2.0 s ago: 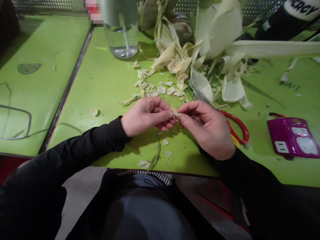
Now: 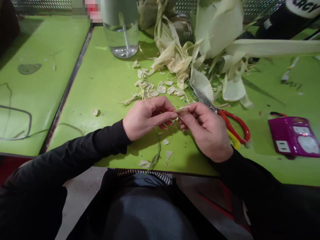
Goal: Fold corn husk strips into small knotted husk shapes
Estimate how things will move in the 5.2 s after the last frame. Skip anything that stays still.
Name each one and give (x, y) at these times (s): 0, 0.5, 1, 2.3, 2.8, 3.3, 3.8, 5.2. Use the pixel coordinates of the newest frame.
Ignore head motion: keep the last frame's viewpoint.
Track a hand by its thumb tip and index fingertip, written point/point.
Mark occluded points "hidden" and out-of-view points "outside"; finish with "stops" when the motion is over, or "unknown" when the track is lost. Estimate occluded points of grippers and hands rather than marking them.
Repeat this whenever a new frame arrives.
left hand: (184, 116)/(171, 115) (183, 119)/(171, 114) (180, 119)/(166, 113) (179, 117)/(173, 112) (181, 118)/(167, 114) (180, 119)/(175, 112) (179, 120)/(175, 116) (180, 116)/(172, 111)
right hand: (177, 110)/(179, 116) (177, 111)/(180, 119) (170, 118)/(177, 116) (174, 113)/(179, 117) (172, 117)/(177, 114) (175, 114)/(178, 116) (179, 110)/(178, 125) (178, 113)/(176, 116)

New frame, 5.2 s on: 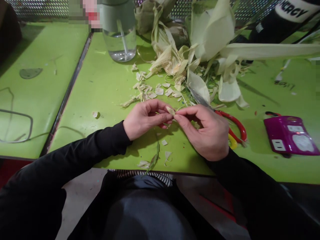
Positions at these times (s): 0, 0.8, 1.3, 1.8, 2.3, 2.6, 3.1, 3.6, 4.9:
small rolled corn husk strip: (172, 113) (170, 116) (170, 116) (170, 116) (171, 115) (170, 115) (171, 114) (170, 115) (166, 123)
left hand: (178, 117)/(170, 112) (172, 118)/(170, 114) (170, 119)/(169, 115) (168, 118)/(170, 117) (168, 116)/(171, 116) (166, 117)/(171, 116) (167, 115)/(173, 114) (169, 114)/(170, 115) (163, 125)/(161, 123)
right hand: (175, 114)/(174, 117) (175, 118)/(176, 118) (174, 118)/(173, 120) (174, 122)/(172, 124) (175, 121)/(174, 125) (173, 123)/(171, 127) (172, 122)/(170, 125) (173, 120)/(173, 122) (166, 123)/(169, 126)

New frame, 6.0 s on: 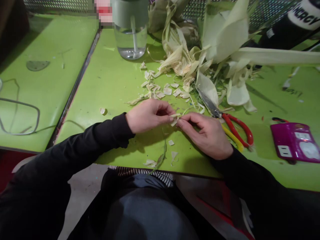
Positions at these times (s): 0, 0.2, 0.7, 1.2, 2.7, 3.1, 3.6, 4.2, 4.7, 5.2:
small rolled corn husk strip: (175, 118) (177, 119) (179, 124) (173, 125) (177, 119) (184, 102) (196, 75) (202, 82) (206, 87) (187, 114)
red and yellow scissors: (222, 119) (222, 119) (222, 119) (222, 119) (222, 119) (225, 118) (230, 131) (227, 141) (219, 142) (232, 135)
left hand: (175, 120)/(174, 120) (175, 122)/(178, 108) (177, 130)/(177, 116) (175, 125)/(176, 123) (175, 124)/(173, 122) (185, 105)/(177, 103) (196, 75)/(182, 79) (206, 88)/(197, 84) (214, 93)/(201, 90) (190, 121)/(182, 115)
right hand: (176, 121)/(178, 126) (174, 121)/(176, 119) (179, 118)/(178, 125) (175, 123)/(175, 121) (211, 126)/(206, 121) (236, 136)/(235, 130) (204, 146)/(214, 128) (203, 143)/(213, 139) (199, 148)/(207, 146) (231, 140)/(235, 140)

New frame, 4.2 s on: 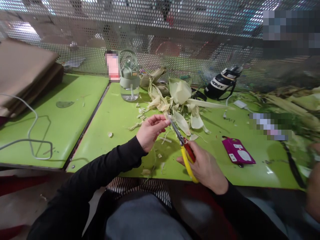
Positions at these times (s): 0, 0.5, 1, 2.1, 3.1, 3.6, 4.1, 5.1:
small rolled corn husk strip: (167, 118) (169, 120) (163, 134) (155, 145) (153, 139) (155, 134) (158, 126) (154, 123)
red and yellow scissors: (184, 147) (183, 150) (193, 147) (195, 143) stops
knotted corn husk strand: (138, 125) (138, 125) (138, 125) (138, 125) (138, 125) (140, 124) (142, 123) (156, 131)
left hand: (169, 121)/(165, 119) (173, 123)/(167, 122) (166, 138)/(161, 135) (156, 146)/(154, 144) (151, 140)/(150, 141) (147, 130)/(145, 130) (140, 124)/(140, 123) (154, 127)/(152, 122)
right hand: (175, 151)/(183, 150) (175, 156)/(181, 155) (194, 151)/(199, 152) (154, 144)/(158, 145) (154, 138)/(154, 139) (154, 134)/(156, 136) (155, 127)/(158, 128) (155, 123)/(156, 124)

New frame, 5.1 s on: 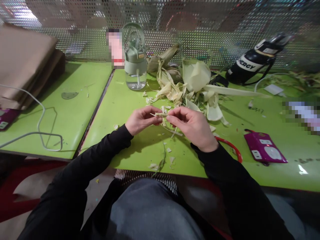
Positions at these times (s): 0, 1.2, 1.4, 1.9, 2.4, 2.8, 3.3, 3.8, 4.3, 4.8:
small rolled corn husk strip: (164, 115) (165, 122) (165, 119) (166, 123) (167, 122) (167, 120) (167, 136) (165, 122) hidden hidden
knotted corn husk strand: (166, 124) (163, 125) (163, 124) (169, 129) (169, 128) (169, 128) (165, 139) (164, 127) (162, 132) (161, 133)
left hand: (164, 120)/(162, 114) (166, 124)/(159, 121) (165, 119)/(157, 119) (168, 126)/(160, 125) (168, 126)/(162, 125) (169, 124)/(162, 123) (168, 142)/(166, 138) (171, 127)/(164, 116) (164, 127)/(161, 124) (164, 130)/(163, 126)
right hand: (165, 116)/(166, 117) (167, 121)/(165, 125) (163, 122)/(163, 121) (165, 126)/(159, 120) (170, 126)/(171, 120) (167, 126)/(171, 124) (168, 135)/(166, 136) (167, 121)/(167, 124) (165, 127)/(166, 128) (165, 127)/(165, 128)

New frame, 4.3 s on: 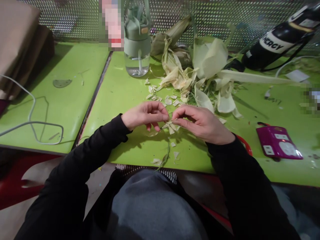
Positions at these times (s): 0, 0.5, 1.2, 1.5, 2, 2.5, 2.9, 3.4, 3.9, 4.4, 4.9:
knotted corn husk strand: (169, 127) (167, 128) (165, 134) (166, 129) (166, 135) (167, 129) (168, 125) (167, 122) (166, 125) (166, 129) (167, 122)
left hand: (171, 120)/(166, 117) (170, 124)/(170, 119) (165, 129)/(162, 126) (170, 124)/(165, 119) (167, 134)/(162, 126) (168, 121)/(162, 117) (166, 118)/(159, 115) (165, 116)/(160, 114) (167, 117)/(162, 115) (168, 120)/(163, 117) (168, 113)/(163, 112)
right hand: (172, 120)/(172, 121) (171, 121)/(172, 121) (168, 125)/(168, 127) (170, 118)/(170, 119) (166, 123)/(167, 126) (165, 121)/(169, 118) (163, 123)/(166, 115) (160, 123)/(163, 119) (159, 127)/(163, 120) (163, 122)/(167, 120) (175, 110)/(173, 114)

